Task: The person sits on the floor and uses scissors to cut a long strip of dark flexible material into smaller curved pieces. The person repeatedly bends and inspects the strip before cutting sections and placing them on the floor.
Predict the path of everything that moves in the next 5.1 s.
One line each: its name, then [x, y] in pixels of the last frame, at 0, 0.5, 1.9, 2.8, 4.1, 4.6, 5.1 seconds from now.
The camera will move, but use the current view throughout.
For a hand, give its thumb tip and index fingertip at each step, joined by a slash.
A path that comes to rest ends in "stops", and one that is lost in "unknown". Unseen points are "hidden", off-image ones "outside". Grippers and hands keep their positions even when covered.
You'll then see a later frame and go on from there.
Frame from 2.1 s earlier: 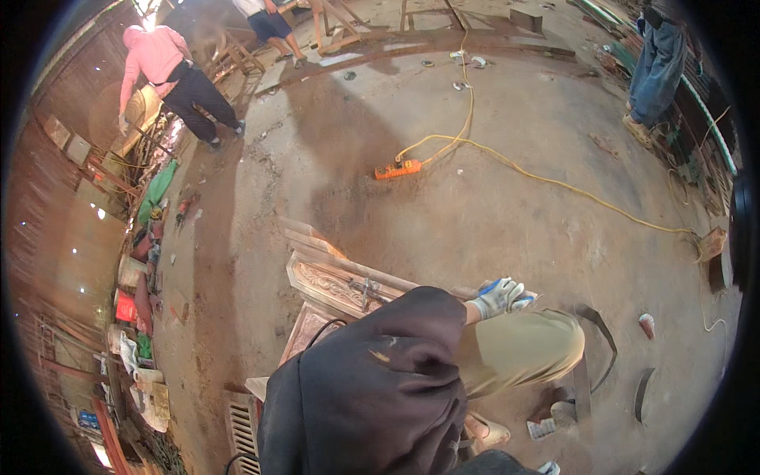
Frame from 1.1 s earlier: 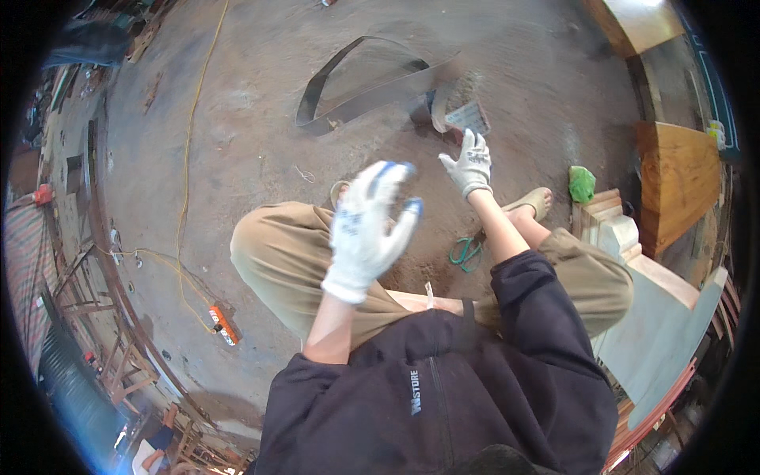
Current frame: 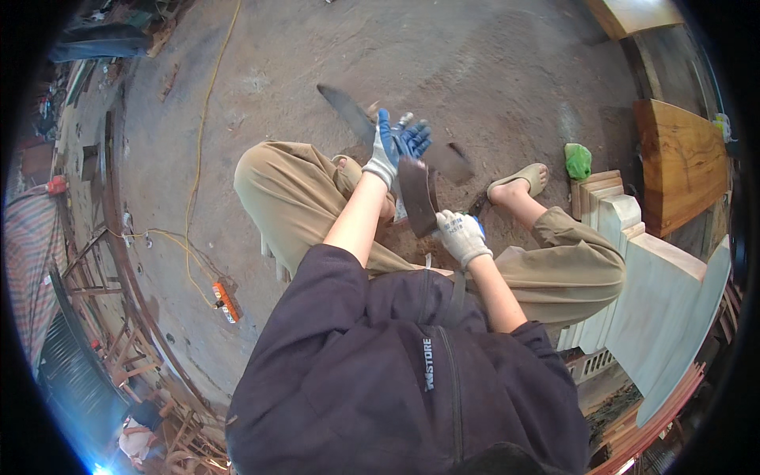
long dark sandpaper strip: [416, 194] [405, 174] [526, 33] outside [350, 21] [266, 26] [253, 94]
left hand: [385, 110]/[408, 117] [378, 148]/[366, 167] unknown
right hand: [439, 232]/[439, 223] [462, 245]/[462, 243] unknown

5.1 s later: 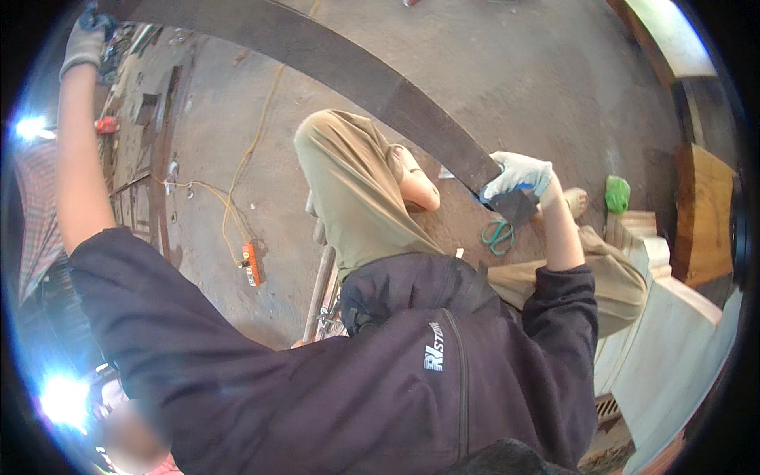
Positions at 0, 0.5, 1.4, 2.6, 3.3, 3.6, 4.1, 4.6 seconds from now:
long dark sandpaper strip: [332, 62] [366, 56] [485, 148] [446, 147] [457, 139] [474, 164] [476, 117] [525, 150]
left hand: [102, 15]/[102, 15] [140, 40]/[136, 35] [482, 178]/[498, 190] [461, 167]/[452, 167] [480, 163]/[494, 167] [442, 125]/[466, 122] [496, 117]/[512, 123] [448, 142]/[482, 170]
right hand: [484, 194]/[471, 172] [533, 166]/[541, 146] [476, 180]/[476, 177] [502, 194]/[483, 200] [498, 210]/[493, 211] [529, 229]/[522, 232] [509, 186]/[524, 144] [616, 215]/[612, 172]

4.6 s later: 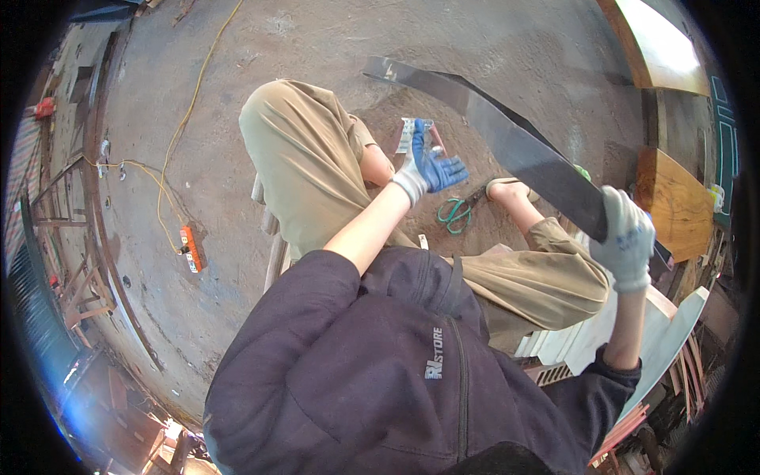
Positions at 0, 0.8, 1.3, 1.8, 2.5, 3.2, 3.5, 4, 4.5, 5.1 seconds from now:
long dark sandpaper strip: [517, 148] [521, 89] [477, 66] [499, 70] [533, 95] [526, 90] [506, 92] [490, 81] [459, 107] [480, 139]
left hand: [421, 121]/[451, 151] outside outside [483, 107]/[482, 98] [539, 117]/[518, 42] [550, 126]/[520, 60] [521, 79]/[510, 69] [499, 42]/[503, 46] [502, 196]/[541, 179] [493, 79]/[491, 70]
right hand: [599, 230]/[606, 192] [619, 242]/[629, 217] [589, 200]/[602, 161] [540, 90]/[551, 59] [493, 123]/[506, 114] [501, 119]/[517, 112] [485, 121]/[512, 115] [467, 116]/[496, 106] [474, 164]/[463, 138] [515, 134]/[505, 123]

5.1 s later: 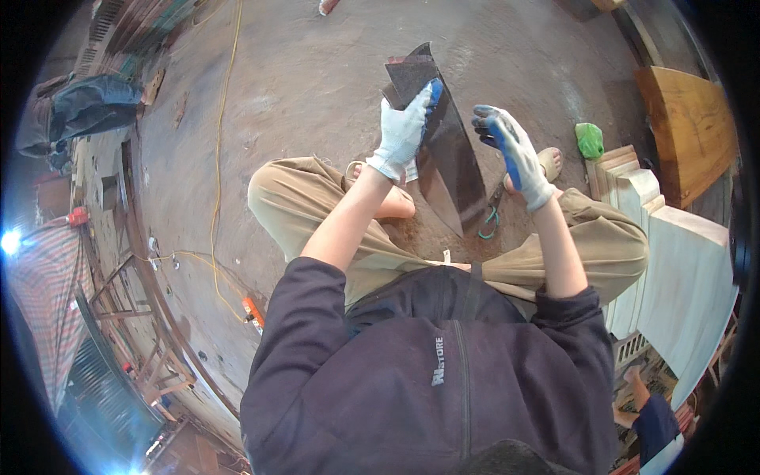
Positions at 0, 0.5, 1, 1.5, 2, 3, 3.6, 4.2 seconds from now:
long dark sandpaper strip: [449, 148] [452, 125] [454, 145] [449, 127] [435, 100] [332, 231] [336, 202] [341, 205]
green-handled scissors: [490, 217] [490, 217] [490, 217] [490, 217] [490, 217] [486, 211] [484, 186] [469, 198]
left hand: [435, 87]/[432, 80] [427, 83]/[423, 64] [446, 81]/[461, 80] [441, 70]/[454, 65] [460, 104]/[437, 88] [365, 194]/[380, 204] [391, 168]/[401, 174] [391, 160]/[402, 170]
right hand: [484, 128]/[475, 120] [478, 136]/[472, 125] [463, 135]/[466, 122] [450, 149]/[441, 135] [447, 148]/[455, 126] [482, 213]/[499, 221] [473, 183]/[474, 191] [477, 219]/[496, 201]

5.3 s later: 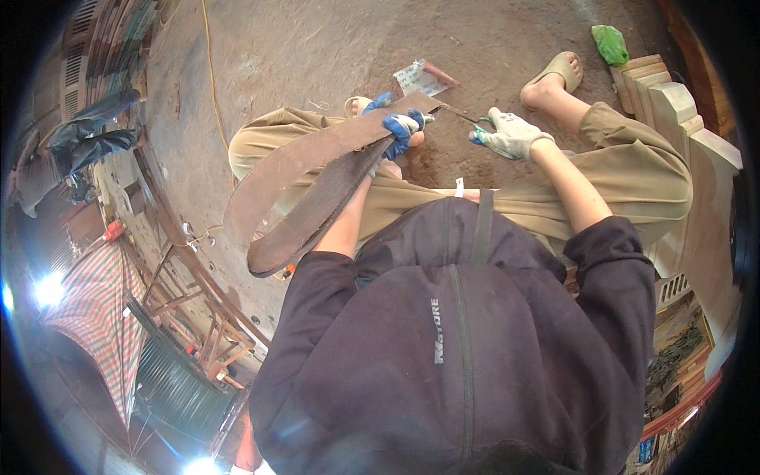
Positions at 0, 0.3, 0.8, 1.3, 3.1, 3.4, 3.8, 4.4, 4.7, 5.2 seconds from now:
long dark sandpaper strip: [327, 160] [325, 159] [325, 187] [333, 192] [331, 20] [414, 58] [472, 8] [438, 57] [431, 47] [376, 59]
green-handled scissors: [473, 121] [474, 117] [467, 116] [463, 118] [459, 129] [459, 129] [459, 129] [459, 129] [459, 129] hidden
left hand: [386, 97]/[408, 112] [382, 95]/[408, 109] [391, 93]/[414, 121] [393, 96]/[420, 126] [362, 9]/[292, 2] [401, 48]/outside [263, 72]/[249, 56] [441, 59]/[468, 46] [443, 51]/[447, 37] [344, 27]/[362, 21]
right hand: [474, 137]/[498, 124] [476, 134]/[497, 120] [472, 134]/[492, 112] [466, 134]/[488, 115] [431, 83]/[450, 30] [424, 73]/[414, 66] [466, 20]/[462, 16] outside outside [463, 109]/[470, 43]

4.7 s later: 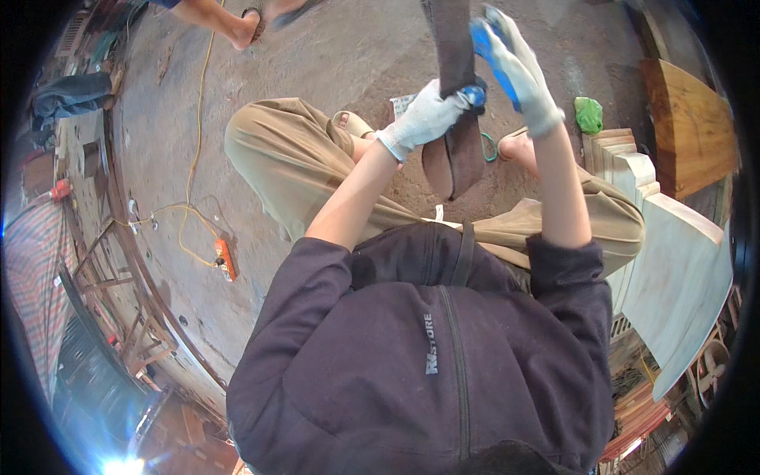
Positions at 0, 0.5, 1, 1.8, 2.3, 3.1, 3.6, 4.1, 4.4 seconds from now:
long dark sandpaper strip: [456, 83] [407, 79] [387, 79] [364, 74] [364, 73] [354, 70] [344, 76] [352, 72] [345, 55]
left hand: [467, 89]/[469, 78] [390, 41]/[407, 41] [364, 46]/[374, 46] [364, 53]/[377, 58] [374, 61]/[386, 61] [396, 67]/[406, 69] [364, 61]/[375, 60] [381, 59]/[391, 59] [389, 72]/[399, 54]
right hand: [473, 35]/[483, 18] [465, 142]/[490, 89] [494, 136]/[479, 132] [477, 127]/[464, 127] [477, 130]/[468, 132] [484, 125]/[473, 125] [471, 133]/[463, 128] [464, 130]/[481, 110] [441, 136]/[456, 93]

